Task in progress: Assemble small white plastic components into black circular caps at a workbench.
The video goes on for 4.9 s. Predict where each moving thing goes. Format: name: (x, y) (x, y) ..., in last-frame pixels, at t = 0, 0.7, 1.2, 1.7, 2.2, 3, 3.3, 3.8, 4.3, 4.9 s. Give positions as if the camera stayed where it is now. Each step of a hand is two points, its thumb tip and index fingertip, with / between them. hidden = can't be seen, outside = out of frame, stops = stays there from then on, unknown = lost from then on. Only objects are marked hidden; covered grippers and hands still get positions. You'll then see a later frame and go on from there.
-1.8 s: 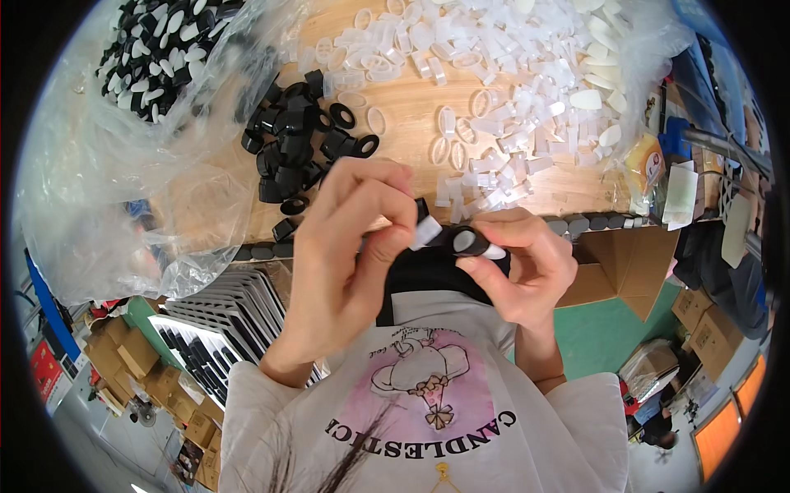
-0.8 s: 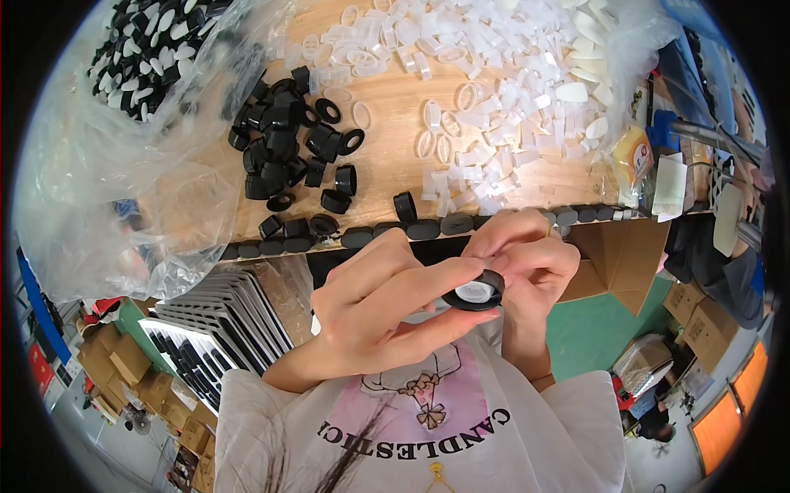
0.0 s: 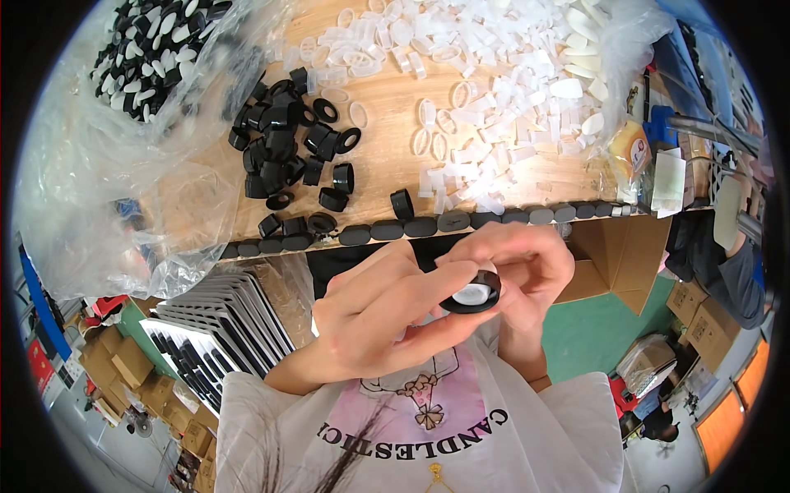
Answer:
black oval cap: (473, 292) (480, 281) (477, 277) (462, 272) (465, 278) (451, 287) (457, 288) (477, 269) (467, 260) (451, 231)
white tapered insert: (470, 293) (471, 285) (468, 280) (456, 273) (460, 277) (448, 284) (451, 287) (445, 241) (440, 237) (452, 230)
left hand: (474, 315)/(469, 270) (452, 310)/(468, 260) (447, 300)/(453, 270) (458, 302)/(454, 229) (460, 296)/(466, 235) (457, 304)/(447, 251) (456, 302)/(457, 248) (447, 293)/(466, 242) (445, 284)/(465, 238) (438, 244)/(448, 207)
right hand: (490, 268)/(493, 253) (490, 265)/(545, 250) (492, 281)/(546, 255) (484, 270)/(490, 249) (482, 274)/(480, 253) (462, 273)/(471, 263) (471, 276)/(472, 254) (468, 285)/(497, 246) (462, 263)/(489, 232) (449, 274)/(457, 258)

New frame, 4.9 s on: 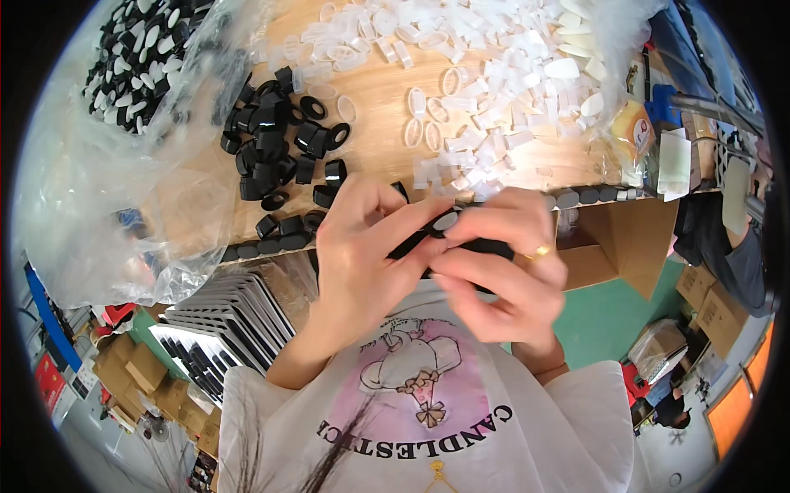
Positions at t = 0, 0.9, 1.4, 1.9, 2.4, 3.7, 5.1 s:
black oval cap: (444, 223) (385, 89) (400, 142) (427, 170) (437, 182) (450, 200) hidden
white tapered insert: (446, 222) (398, 108) (400, 139) (425, 167) (438, 180) (442, 152) hidden
translucent oval ring: hidden (393, 134) (455, 150) (448, 172) (446, 180) (448, 215) hidden
left hand: (433, 237)/(440, 198) (360, 85)/(405, 75) (396, 152)/(386, 106) (428, 185)/(429, 136) (426, 194)/(434, 149) (432, 216)/(439, 173) (339, 102)/(349, 78)
right hand: (444, 268)/(450, 252) (396, 152)/(404, 123) (447, 166)/(456, 152) (454, 183)/(458, 172) (459, 198)/(456, 182) (462, 217)/(480, 177) (557, 86)/(566, 80)

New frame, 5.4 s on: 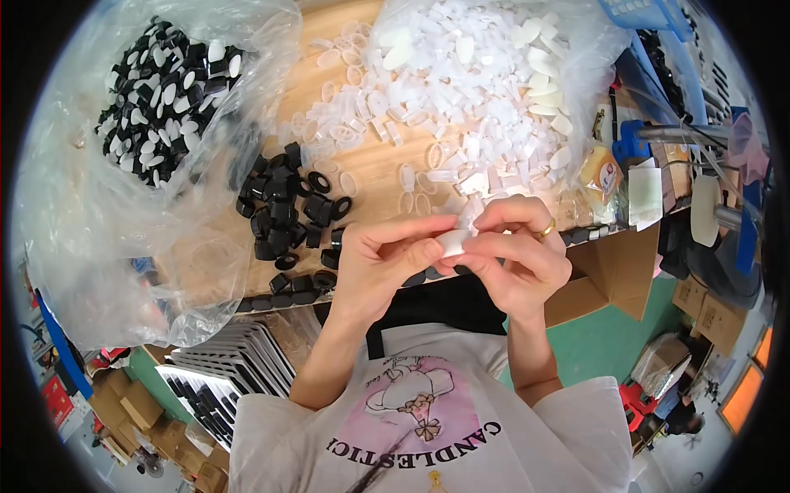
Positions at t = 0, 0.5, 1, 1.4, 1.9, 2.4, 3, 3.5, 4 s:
black oval cap: (341, 208) (343, 206) (400, 254) (399, 265) (407, 262) (445, 250) (430, 281) (431, 289) (439, 278)
white tapered insert: (454, 240) (483, 241) (426, 263) (421, 269) (433, 246) (421, 260) (434, 282) (430, 290) (436, 280)
left hand: (433, 245)/(452, 219) (355, 226)/(352, 202) (395, 263)/(399, 230) (403, 272)/(400, 249) (413, 277)/(397, 254) (415, 278)/(402, 264) (413, 278)/(405, 270) (411, 277)/(406, 274) (406, 264)/(407, 252)
right hand: (459, 253)/(468, 239) (480, 248)/(489, 235) (432, 268)/(445, 261) (432, 273)/(438, 268) (428, 266)/(435, 240) (438, 270)/(496, 205) (417, 304)/(499, 256) (428, 314)/(490, 269) (434, 300)/(492, 256)

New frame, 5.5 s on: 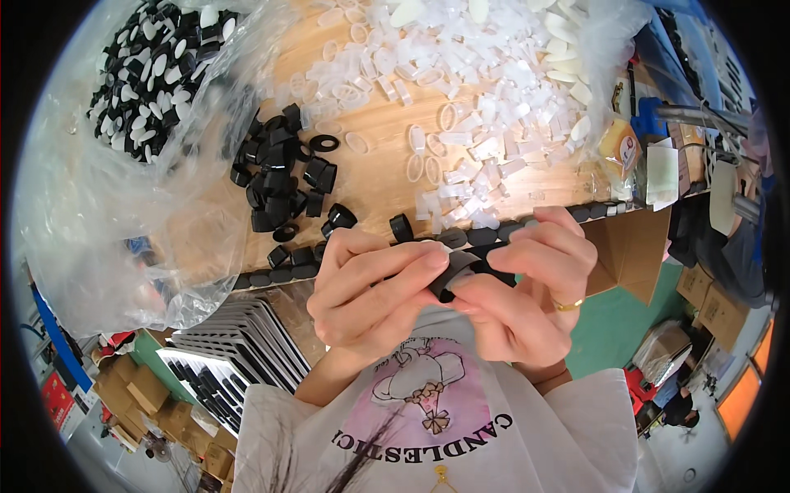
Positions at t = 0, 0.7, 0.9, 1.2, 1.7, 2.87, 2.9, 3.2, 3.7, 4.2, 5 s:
black oval cap: (452, 276) (418, 244) (403, 232) (406, 233) (423, 240) (433, 306) (428, 286) hidden hidden hidden hidden
white tapered insert: (459, 279) (416, 242) (401, 232) (406, 233) (414, 214) (430, 288) (421, 265) hidden hidden hidden hidden
translucent oval ring: (432, 170) (432, 170) (435, 168) (446, 192) (425, 248) (431, 292) (422, 273) hidden hidden hidden hidden
white tapered insert: hidden hidden hidden hidden hidden hidden hidden hidden (471, 191) (445, 184) (440, 198)
left hand: (446, 291)/(437, 251) (412, 257)/(398, 224) (410, 253)/(390, 220) (404, 250)/(386, 218) (419, 266)/(405, 227) (400, 298)/(414, 280) (382, 280)/(390, 261) (99, 112)/(88, 87) (439, 201)/(441, 186) (428, 204)/(429, 192) (426, 210)/(427, 197)
right hand: (460, 291)/(462, 284) (472, 226)/(476, 201) (453, 181)/(447, 168) (463, 202)/(457, 190) (450, 259)/(437, 252) (446, 251)/(456, 204) (462, 225)/(458, 175) (585, 95)/(591, 70) (473, 195)/(491, 165) (452, 216)/(460, 195) (459, 215)/(452, 204)

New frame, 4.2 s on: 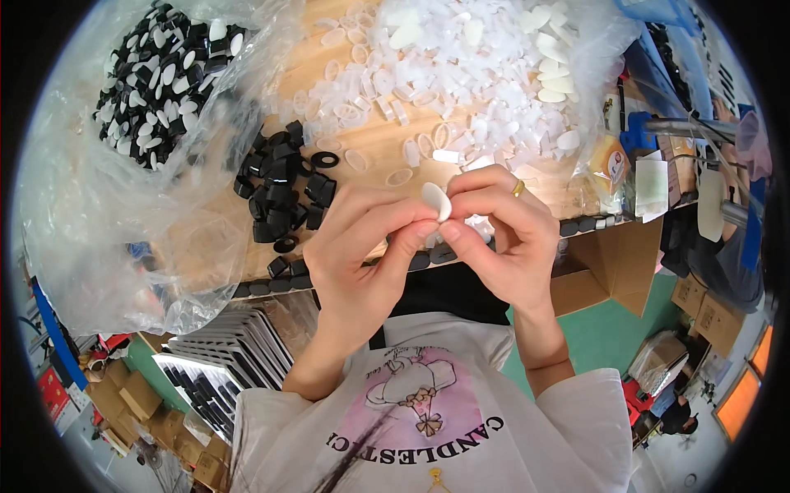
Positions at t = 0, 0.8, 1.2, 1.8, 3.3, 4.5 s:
white tapered insert: (437, 201) (432, 214) (431, 219) (429, 210) (405, 222) (415, 276)
left hand: (421, 219)/(422, 208) (419, 225)/(420, 213) (413, 232)/(411, 217) (409, 223)/(405, 208) (400, 220)/(405, 207) (409, 283)/(388, 258)
right hand: (443, 230)/(451, 211) (450, 230)/(443, 220) (450, 225)/(451, 217) (452, 224)/(448, 213) (424, 247)/(423, 222) (425, 284)/(436, 275)

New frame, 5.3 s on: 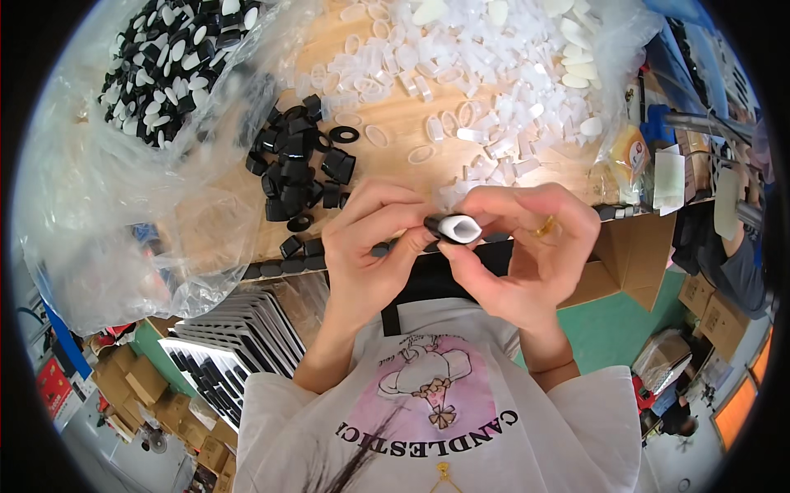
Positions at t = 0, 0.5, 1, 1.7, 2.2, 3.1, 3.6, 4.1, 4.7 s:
black oval cap: (438, 228) (464, 238) (458, 242) (422, 246) (394, 206) (440, 251) (460, 261) (454, 272) (466, 270)
white tapered insert: (459, 228) (464, 238) (457, 241) (420, 244) (393, 226) (443, 250) (464, 261) (457, 276) (467, 271)
translucent oval ring: (472, 134) (472, 134) (472, 134) (472, 134) (471, 134) (449, 250) (467, 261) (463, 275) (474, 267)
left hand: (430, 232)/(430, 207) (419, 229)/(425, 214) (415, 229)/(423, 209) (420, 254)/(407, 223) (382, 218)/(379, 199) (433, 262)/(424, 231) (458, 280)/(445, 247) (449, 278)/(437, 255) (457, 283)/(447, 255)
right hand: (450, 247)/(523, 187) (459, 255)/(546, 214) (453, 265)/(548, 223) (442, 255)/(437, 229) (498, 143)/(497, 127) (470, 261)/(468, 255) (488, 259)/(487, 271) (476, 278)/(471, 283) (496, 274)/(489, 268)

